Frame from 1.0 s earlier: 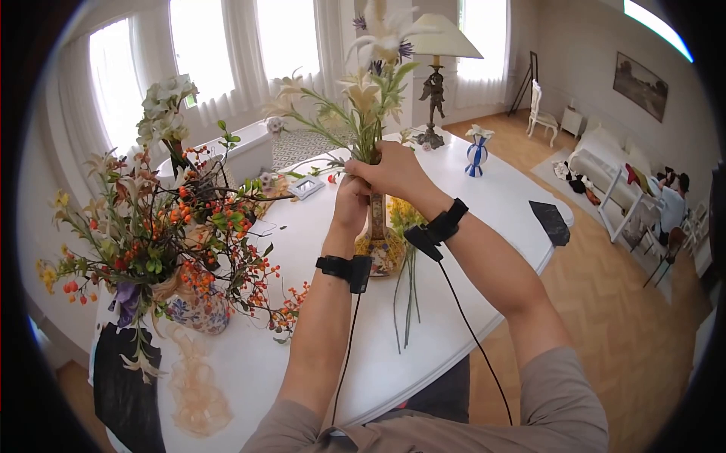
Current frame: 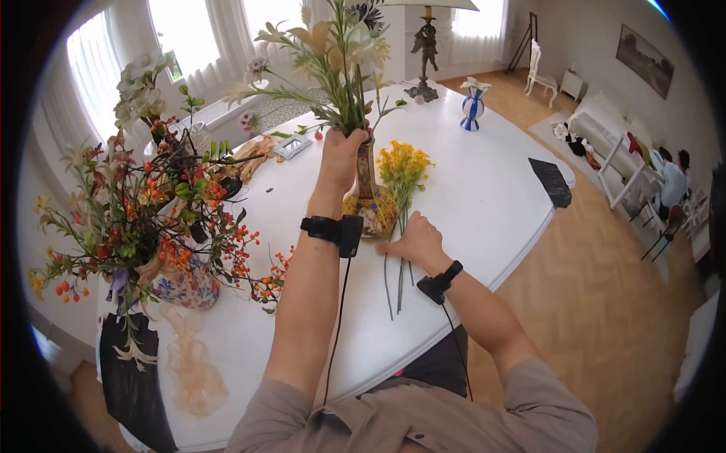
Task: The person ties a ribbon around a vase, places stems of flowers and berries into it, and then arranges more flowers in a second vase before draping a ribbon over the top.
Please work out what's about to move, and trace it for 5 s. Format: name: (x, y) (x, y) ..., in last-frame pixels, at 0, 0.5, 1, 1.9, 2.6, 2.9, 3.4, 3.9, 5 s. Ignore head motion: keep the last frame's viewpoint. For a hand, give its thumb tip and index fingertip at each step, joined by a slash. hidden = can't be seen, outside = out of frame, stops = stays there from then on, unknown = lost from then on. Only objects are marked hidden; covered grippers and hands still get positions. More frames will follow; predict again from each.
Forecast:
bunch of yellow flowers: (403, 187) (434, 167) outside outside outside outside outside outside (380, 30)
right hand: (382, 251)/(414, 229) (436, 199)/(439, 207) (476, 8)/(463, 37) (436, 16)/(429, 38) (392, 12)/(394, 40) (393, 12)/(397, 43) (395, 6)/(396, 38) (378, 23)/(377, 55) (365, 102)/(365, 109)

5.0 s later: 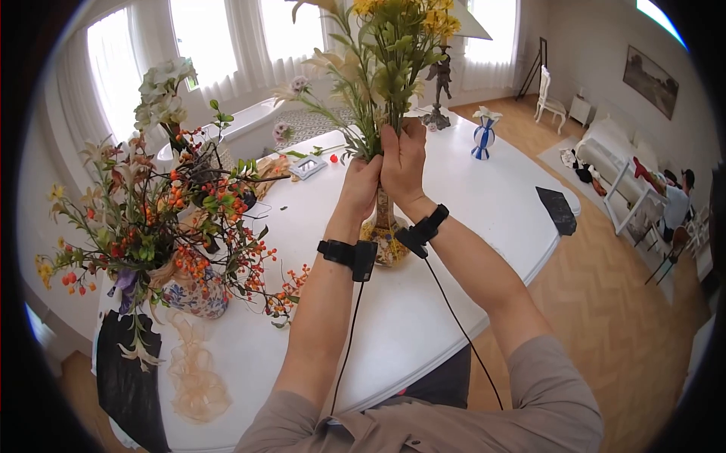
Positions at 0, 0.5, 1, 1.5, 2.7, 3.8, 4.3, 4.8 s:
bunch of yellow flowers: (403, 62) (413, 63) (412, 77) (409, 88) (441, 74) stops
sheer peach ribbon: (197, 376) (197, 376) (197, 376) (197, 376) (197, 376) (411, 197) (410, 132) (392, 63)
left hand: (382, 153)/(390, 153) (382, 158)/(392, 158) (382, 161)/(391, 154) (392, 169)/(394, 155) (202, 365)/(199, 359) (307, 185)/(327, 157) (372, 291)/(374, 276) (396, 202)/(361, 190)
right hand: (386, 131)/(386, 138) (387, 132)/(394, 134) (389, 152)/(396, 154) (389, 164)/(396, 168) (401, 199)/(409, 194) (552, 167)/(545, 180) outside outside

